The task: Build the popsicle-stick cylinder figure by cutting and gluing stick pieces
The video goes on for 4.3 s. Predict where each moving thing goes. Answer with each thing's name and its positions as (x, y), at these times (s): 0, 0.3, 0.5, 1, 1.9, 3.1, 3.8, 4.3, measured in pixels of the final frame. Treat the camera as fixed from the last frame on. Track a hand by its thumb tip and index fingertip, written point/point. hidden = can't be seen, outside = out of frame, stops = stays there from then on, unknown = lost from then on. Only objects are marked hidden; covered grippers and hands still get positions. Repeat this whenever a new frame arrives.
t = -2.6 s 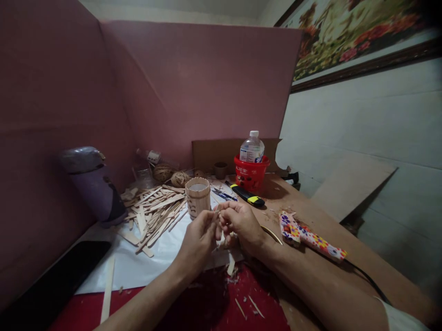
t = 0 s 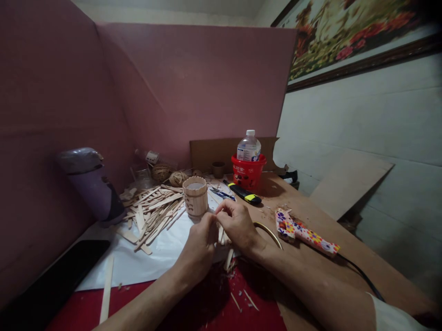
left hand: (219, 229)/(221, 231) (220, 215)/(219, 222) (221, 215)/(218, 221) (219, 215)/(219, 222) (217, 214)/(216, 221) (219, 224)/(220, 226) (215, 209)/(213, 219) (215, 208)/(209, 219)
right hand: (218, 214)/(216, 217) (217, 214)/(209, 209) (212, 207)/(215, 213) (211, 209)/(216, 216) (213, 207)/(215, 216) (216, 214)/(218, 215) (218, 215)/(210, 219) (213, 209)/(210, 209)

